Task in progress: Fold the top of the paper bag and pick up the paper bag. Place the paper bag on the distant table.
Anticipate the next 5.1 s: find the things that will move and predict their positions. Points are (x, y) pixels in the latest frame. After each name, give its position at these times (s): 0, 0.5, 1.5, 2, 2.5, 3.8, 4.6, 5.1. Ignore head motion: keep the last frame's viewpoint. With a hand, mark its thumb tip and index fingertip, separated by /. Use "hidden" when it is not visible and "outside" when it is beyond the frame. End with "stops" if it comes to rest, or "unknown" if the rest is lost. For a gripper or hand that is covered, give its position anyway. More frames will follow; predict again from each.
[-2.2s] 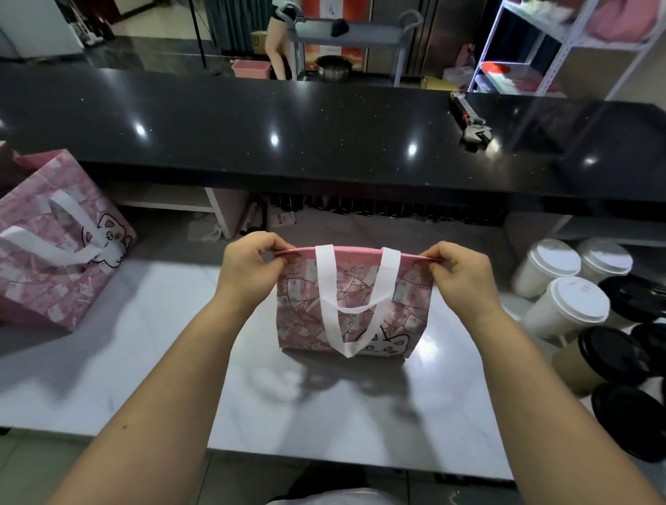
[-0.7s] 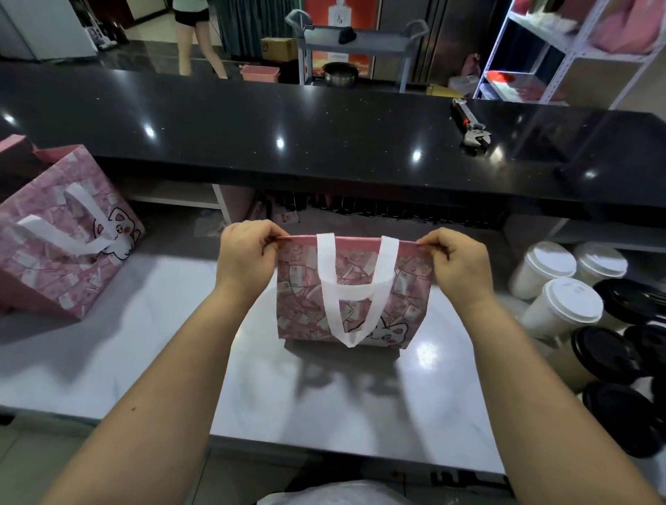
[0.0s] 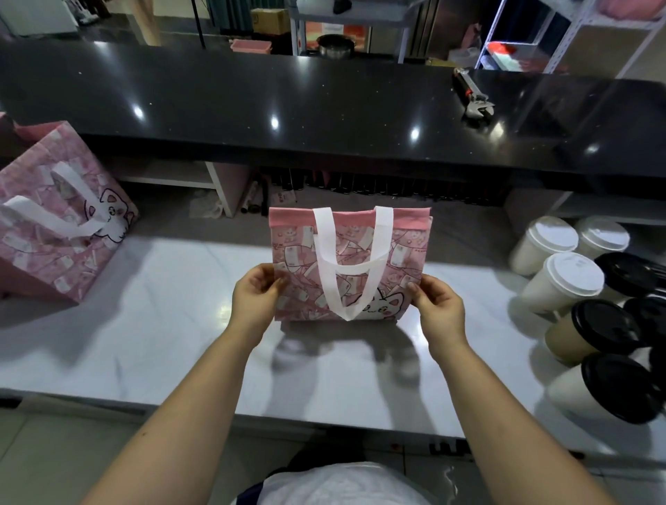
pink cat-print bag: (349, 264) (343, 267) outside hidden hidden hidden hidden hidden
left hand: (283, 279)/(285, 271) (282, 308)/(280, 302) outside unknown
right hand: (407, 285)/(408, 276) (402, 310)/(405, 304) (100, 239)/(102, 237) outside unknown

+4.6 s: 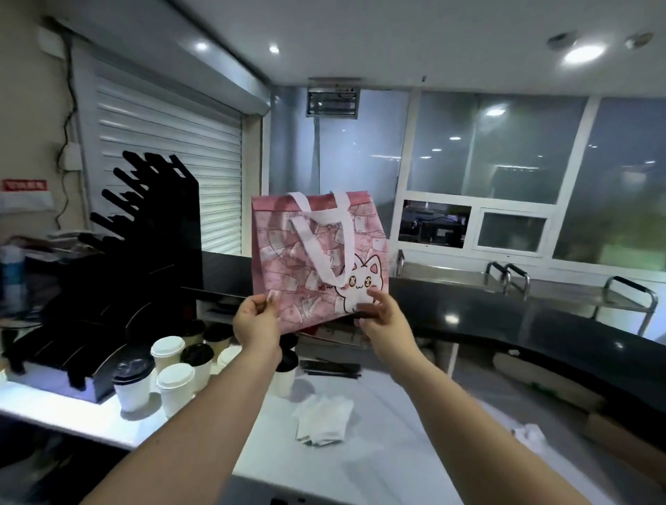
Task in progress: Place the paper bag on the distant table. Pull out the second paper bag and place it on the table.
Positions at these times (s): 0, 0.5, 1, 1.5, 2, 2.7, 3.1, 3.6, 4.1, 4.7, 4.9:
pink cat-print bag: (321, 260) (286, 237) (292, 249) (292, 250) (263, 246) (271, 247) hidden hidden hidden hidden hidden
left hand: (274, 292)/(272, 297) (277, 264)/(276, 265) (292, 285)/(290, 278) (272, 275)/(270, 270) (251, 274)/(246, 271) (366, 256)/(369, 243) (640, 353)/(648, 321) unknown
right hand: (362, 322)/(366, 292) (299, 288)/(298, 267) (302, 288)/(304, 276) (288, 278)/(301, 273) (274, 278)/(276, 274) (385, 258)/(387, 248) outside unknown

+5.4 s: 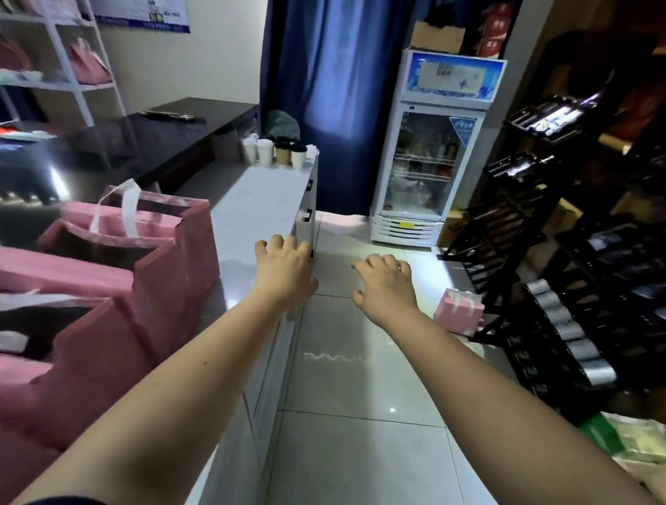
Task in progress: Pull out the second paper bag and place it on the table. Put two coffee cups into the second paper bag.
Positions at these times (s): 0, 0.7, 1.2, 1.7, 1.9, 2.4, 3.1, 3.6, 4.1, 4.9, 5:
pink cat-print bag: (172, 237) (172, 237) (172, 237) (173, 232) (182, 222) (213, 194) (247, 170) (285, 146) (280, 140) (289, 129) (289, 129)
left hand: (315, 274)/(303, 252) (254, 199)/(240, 179) (190, 196)/(169, 196) (194, 187)/(189, 199) (210, 202)/(207, 205) (213, 207)/(201, 200) (229, 179)/(230, 178) (265, 155)/(272, 146) (273, 151)/(271, 146) (300, 129)/(295, 124) (300, 134)/(297, 129)
right hand: (356, 285)/(355, 265) (276, 198)/(264, 185) (188, 185)/(169, 182) (159, 193)/(137, 190) (173, 186)/(164, 184) (218, 172)/(204, 153) (259, 157)/(258, 154) (289, 140)/(289, 135) (284, 142)/(284, 137) (306, 147)/(297, 138) (309, 151)/(299, 141)

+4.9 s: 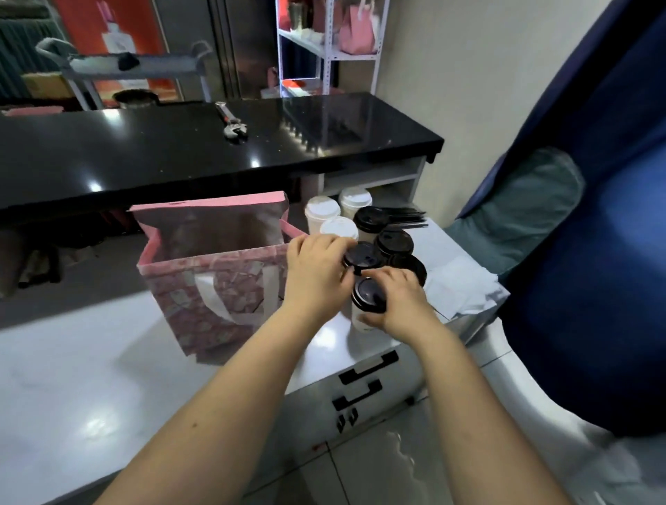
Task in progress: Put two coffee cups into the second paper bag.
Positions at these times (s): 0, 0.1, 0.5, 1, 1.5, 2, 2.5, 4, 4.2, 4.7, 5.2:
pink cat-print bag: (221, 279) (221, 279) (221, 279) (221, 279) (221, 279) (221, 279) (197, 269) (223, 270) (226, 271) (232, 282) (232, 282)
white coffee cup with black lid: (367, 304) (367, 304) (368, 303) (355, 312) (389, 269) (244, 175) (197, 250) (189, 297) (184, 294) hidden hidden
left hand: (346, 270)/(351, 245) (345, 280)/(353, 259) (329, 314)/(343, 291) (318, 320)/(330, 294) (344, 256)/(353, 224) (182, 231)/(176, 204) (175, 289)/(159, 201) (173, 316)/(162, 216) (176, 295)/(162, 213) (243, 190)/(247, 172) (333, 207)/(340, 196)
right hand: (360, 311)/(366, 271) (367, 323)/(371, 280) (357, 325)/(364, 285) (342, 322)/(357, 281) (377, 289)/(389, 233) (240, 200)/(237, 129) (200, 269)/(182, 224) (187, 301)/(178, 271) (187, 294)/(179, 264) (266, 210)/(256, 194) (353, 245)/(351, 221)

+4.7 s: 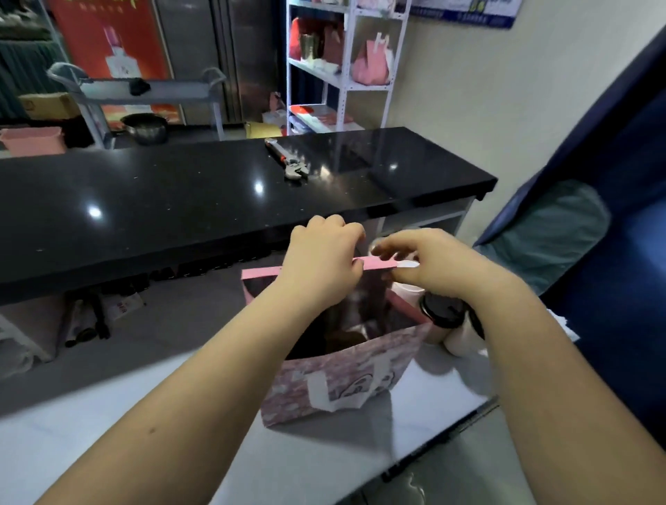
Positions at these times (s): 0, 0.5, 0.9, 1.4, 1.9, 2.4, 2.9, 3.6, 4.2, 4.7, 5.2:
pink cat-print bag: (333, 349) (333, 349) (333, 349) (333, 349) (333, 349) (331, 344) (330, 341) (333, 341) (332, 338) (318, 338) (318, 338)
brown coffee cup with black lid: (440, 318) (440, 318) (436, 311) (452, 273) (435, 215) (362, 307) (344, 322) (344, 352) (337, 341) hidden hidden
left hand: (362, 254)/(360, 233) (429, 262)/(430, 249) (425, 272)/(427, 254) (426, 245)/(427, 228) (369, 258)/(358, 248) (331, 371)/(315, 267) (342, 391)/(320, 266) (337, 395)/(308, 274) (337, 339)/(316, 266) (424, 289)/(413, 267) (583, 320)/(568, 298)
right hand: (385, 276)/(371, 256) (447, 300)/(438, 273) (435, 329)/(428, 288) (451, 294)/(437, 246) (423, 228)/(419, 175) (359, 330)/(346, 274) (344, 347)/(334, 289) (327, 360)/(323, 313) (329, 349)/(308, 307) (457, 297)/(441, 276) (624, 336)/(610, 312)

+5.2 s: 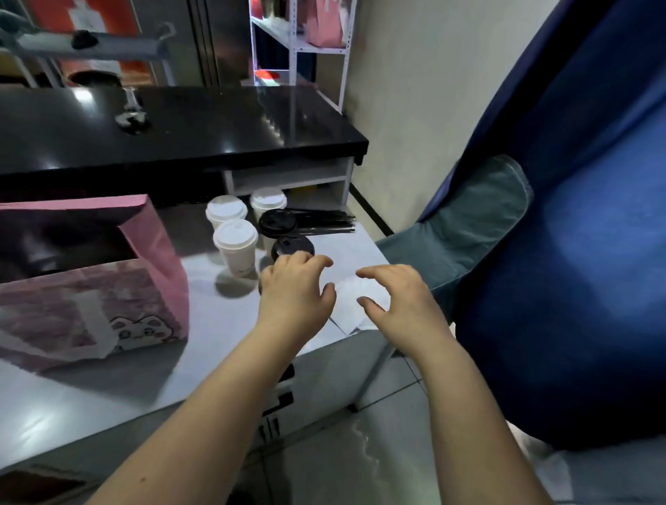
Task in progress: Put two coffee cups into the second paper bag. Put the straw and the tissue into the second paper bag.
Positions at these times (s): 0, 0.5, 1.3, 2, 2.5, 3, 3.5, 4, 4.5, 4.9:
bunch of black straws: hidden hidden (326, 203) (314, 208) (318, 207) (319, 200) (319, 201) (319, 202) (319, 182) (230, 132)
left hand: (330, 278)/(328, 255) (322, 225)/(322, 208) (332, 224)/(323, 212) (330, 230)/(320, 219) (334, 233)/(324, 220) (334, 228)/(324, 215) (327, 213)/(319, 197) (318, 216)/(312, 203) (308, 202)/(301, 189) (192, 175)/(180, 152)
right hand: (361, 296)/(356, 270) (359, 242)/(354, 227) (350, 220)/(340, 214) (328, 213)/(326, 216) (333, 214)/(332, 215) (331, 214)/(333, 214) (330, 218)/(335, 214) (335, 215)/(337, 213) (327, 190)/(331, 193) (244, 160)/(252, 166)

